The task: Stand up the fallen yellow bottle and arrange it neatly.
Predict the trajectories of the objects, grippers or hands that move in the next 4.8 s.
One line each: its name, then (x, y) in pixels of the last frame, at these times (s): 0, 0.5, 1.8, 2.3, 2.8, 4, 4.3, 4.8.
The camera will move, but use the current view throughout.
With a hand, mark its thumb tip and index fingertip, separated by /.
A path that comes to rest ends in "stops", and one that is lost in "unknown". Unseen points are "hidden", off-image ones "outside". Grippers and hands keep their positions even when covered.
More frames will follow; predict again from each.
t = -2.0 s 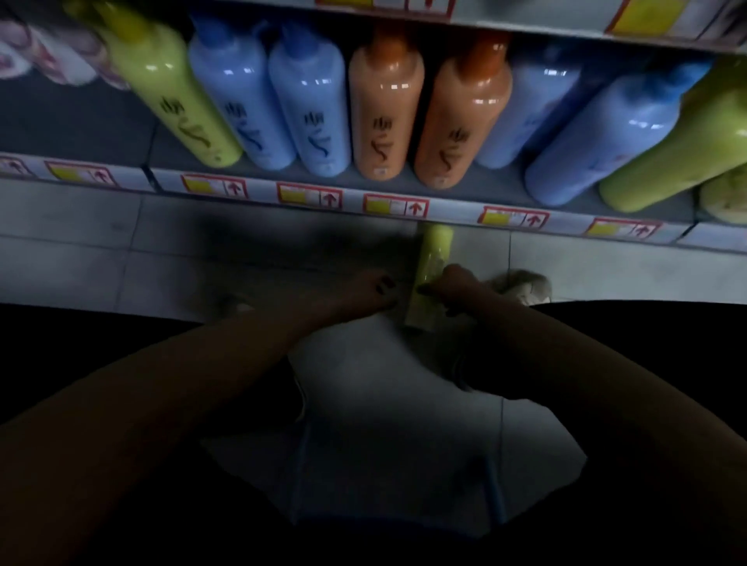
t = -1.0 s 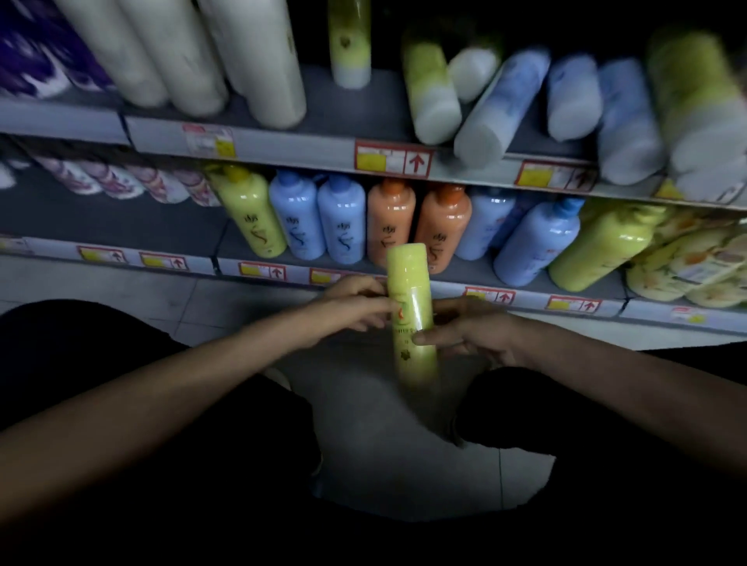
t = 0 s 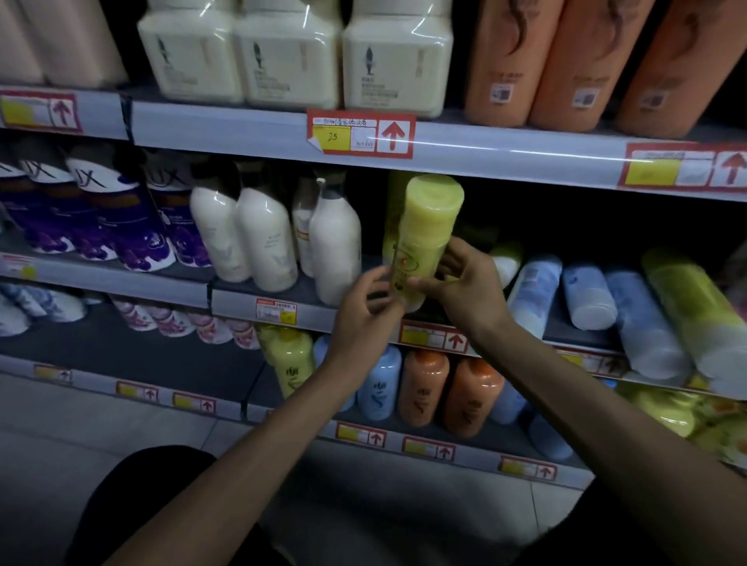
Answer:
yellow bottle with white cap: (421, 243) (397, 229) (399, 236) stops
yellow bottle with white cap: (469, 284) (469, 284) (466, 268) (464, 267) (471, 244) (455, 229) stops
yellow bottle with white cap: (504, 261) (504, 261) (504, 261) (504, 261) (504, 261) (504, 261) (504, 261) (489, 258)
blue bottle with white cap: (531, 301) (531, 301) (531, 301) (531, 301) (531, 301) (531, 301) (546, 311) (542, 302)
left hand: (405, 296)/(397, 265) (400, 277)/(384, 242) (483, 281)/(463, 308) (478, 294)/(465, 282) (453, 293)/(450, 263) (450, 285)/(456, 269) (482, 293)/(480, 264) (480, 285)/(470, 242)
right hand: (411, 285)/(423, 248) (386, 260)/(404, 238) (473, 265)/(490, 284) (447, 284)/(452, 296) (451, 279)/(453, 279) (480, 269)/(477, 258) (514, 275)/(506, 270) (514, 280)/(507, 278)

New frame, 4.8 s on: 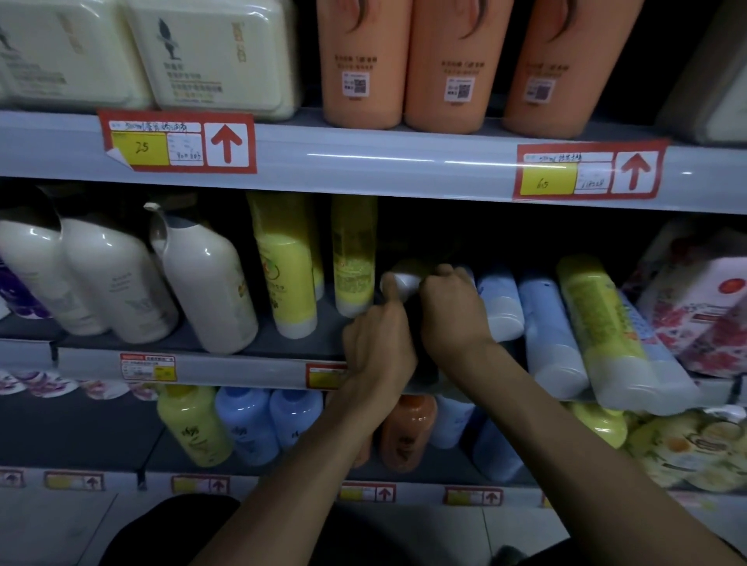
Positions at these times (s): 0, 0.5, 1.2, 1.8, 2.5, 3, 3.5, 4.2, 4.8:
yellow bottle with white cap: (405, 278) (409, 271) (421, 290) (397, 323) (366, 333) (374, 324) (373, 290) (343, 273) (335, 278)
blue bottle with white cap: (461, 327) (454, 327) (464, 314) (453, 309) (441, 311) (437, 319) stops
left hand: (396, 310)/(381, 261) (397, 334)/(383, 309) (413, 314)/(374, 284) (405, 365)/(358, 355) (348, 338)/(351, 369) (339, 392)/(343, 371) (339, 367)/(326, 310) (332, 345)/(321, 307) (330, 354)/(332, 320)
right hand: (432, 301)/(426, 299) (448, 307)/(440, 299) (431, 331)/(456, 302) (429, 330)/(452, 307) (425, 315)/(436, 326) (385, 300)/(392, 328) (358, 317)/(373, 295) (322, 302)/(357, 261) (359, 312)/(375, 274)

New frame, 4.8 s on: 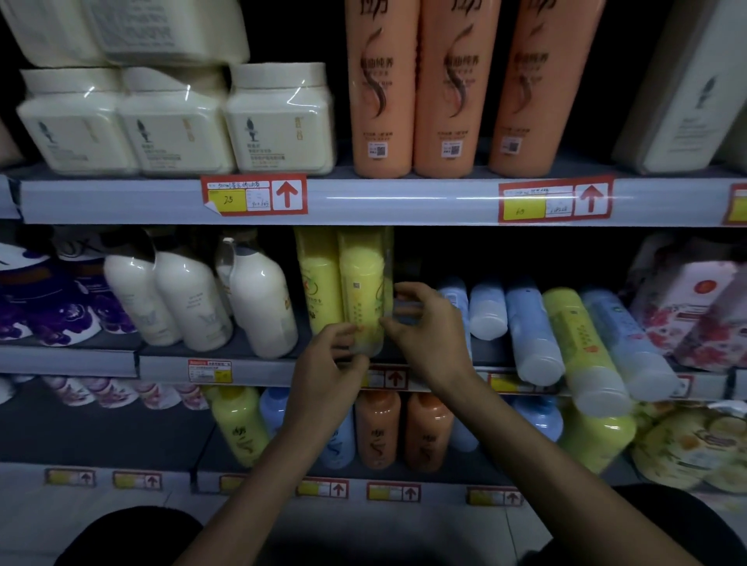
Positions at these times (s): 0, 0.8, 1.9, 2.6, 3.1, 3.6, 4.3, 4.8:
yellow bottle with white cap: (585, 350) (588, 331) (612, 321) (520, 317) (477, 304) (437, 306) (427, 313) (439, 291)
blue bottle with white cap: (455, 317) (464, 319) (520, 321) (493, 309) stops
left hand: (360, 353)/(360, 325) (478, 355)/(462, 322) (528, 351)/(493, 317) (489, 301)/(505, 318) (492, 310)/(478, 311) (449, 315)/(451, 315) (445, 323)/(432, 294) (427, 324)/(418, 288)
right hand: (383, 319)/(395, 287) (576, 352)/(613, 349) (625, 327)/(610, 334) (538, 325)/(535, 315) (464, 342)/(485, 318) (465, 335)/(464, 308) (432, 356)/(439, 306) (426, 331)/(436, 299)

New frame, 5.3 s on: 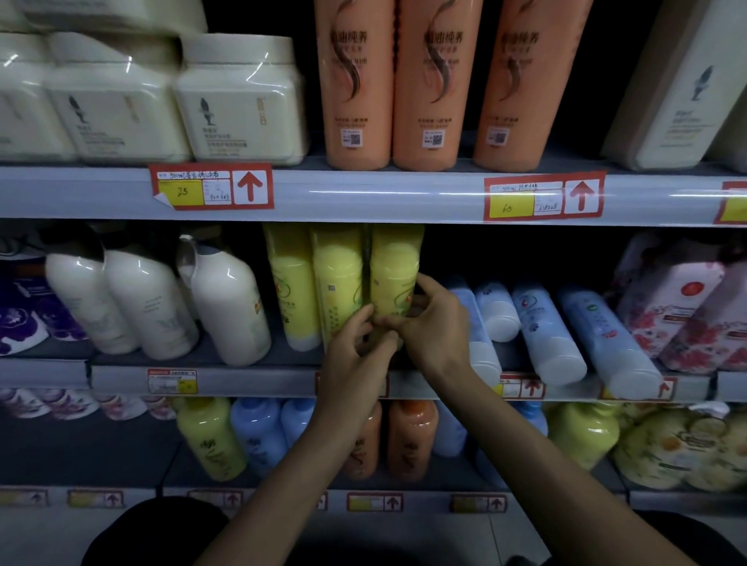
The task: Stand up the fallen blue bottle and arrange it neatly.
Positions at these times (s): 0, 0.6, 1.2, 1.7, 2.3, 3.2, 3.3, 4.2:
blue bottle with white cap: (472, 331) (472, 331) (511, 311) (506, 301) (463, 286) (477, 282) (480, 283) (489, 309)
left hand: (391, 331)/(377, 297) (403, 344)/(407, 325) (435, 351)/(445, 326) (436, 356)/(453, 338) (425, 357)/(442, 340) (417, 359)/(437, 341) (412, 357)/(431, 340) (417, 362)/(438, 349)
right hand: (374, 322)/(392, 283) (426, 335)/(423, 311) (474, 331)/(473, 293) (476, 320)/(504, 315) (422, 295)/(438, 283) (435, 275)/(448, 291) (440, 274)/(452, 287) (470, 301)/(464, 310)

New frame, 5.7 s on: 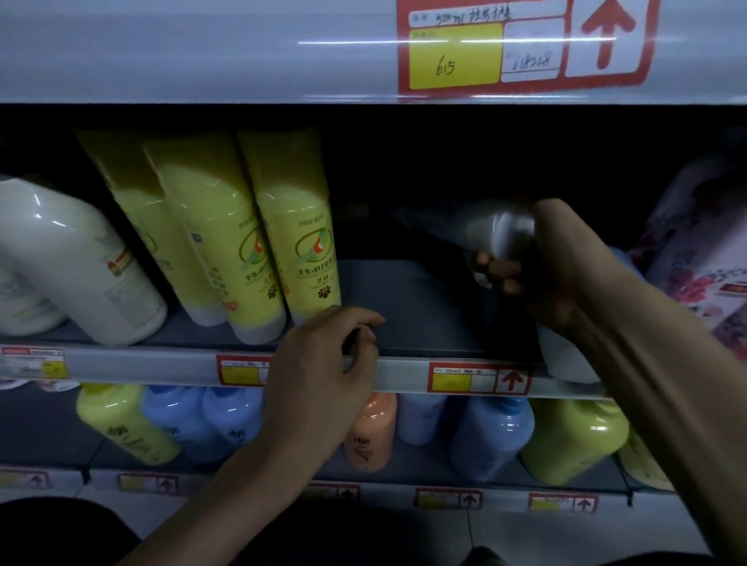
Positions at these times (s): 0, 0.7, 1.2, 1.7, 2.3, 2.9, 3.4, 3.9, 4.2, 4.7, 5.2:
yellow bottle with white cap: (295, 228) (295, 228) (295, 228) (295, 228) (295, 228) (295, 228) (295, 228) (295, 228) (295, 228) (310, 227) (444, 225)
blue bottle with white cap: (469, 228) (436, 233) (422, 231) (408, 229) (449, 268) (422, 244) (405, 240) (408, 246) (378, 240) stops
left hand: (364, 330)/(380, 317) (367, 327)/(384, 317) (366, 329)/(385, 316) (365, 333)/(387, 316) (340, 326)/(337, 320) (312, 325)/(309, 327) (349, 341)/(351, 313) (337, 339)/(339, 309) (310, 330)/(307, 309) (321, 324)/(343, 278) (364, 342)/(372, 307)
right hand: (502, 206)/(476, 232) (479, 205)/(464, 238) unknown

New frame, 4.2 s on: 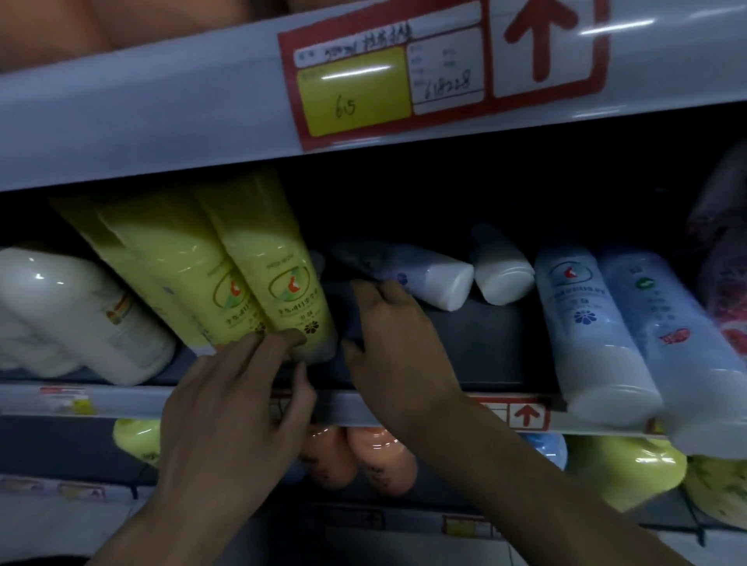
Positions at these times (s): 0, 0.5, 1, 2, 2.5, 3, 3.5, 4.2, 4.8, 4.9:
yellow bottle with white cap: (271, 265) (287, 263) (427, 251) (415, 258) stops
yellow bottle with white cap: hidden hidden (295, 275) (313, 287) (317, 282) (304, 300) (289, 334) (267, 349) (267, 348) (270, 340)
left hand: (294, 370)/(294, 346) (305, 363)/(316, 320) (348, 383)/(359, 341) (258, 358)/(272, 338) (242, 362)/(259, 344) (266, 364)/(286, 344) (307, 331)/(320, 374) (308, 350)/(324, 366) (288, 436)/(301, 388) (290, 439)/(296, 377)
right hand: (354, 344)/(349, 290) (299, 336)/(329, 309) (401, 335)/(452, 299) (306, 270)/(316, 286) (307, 274)/(333, 281) (319, 322)/(348, 323) (299, 379)/(352, 352) (331, 376)/(327, 370) (269, 376)/(290, 370) (275, 380)/(289, 365)

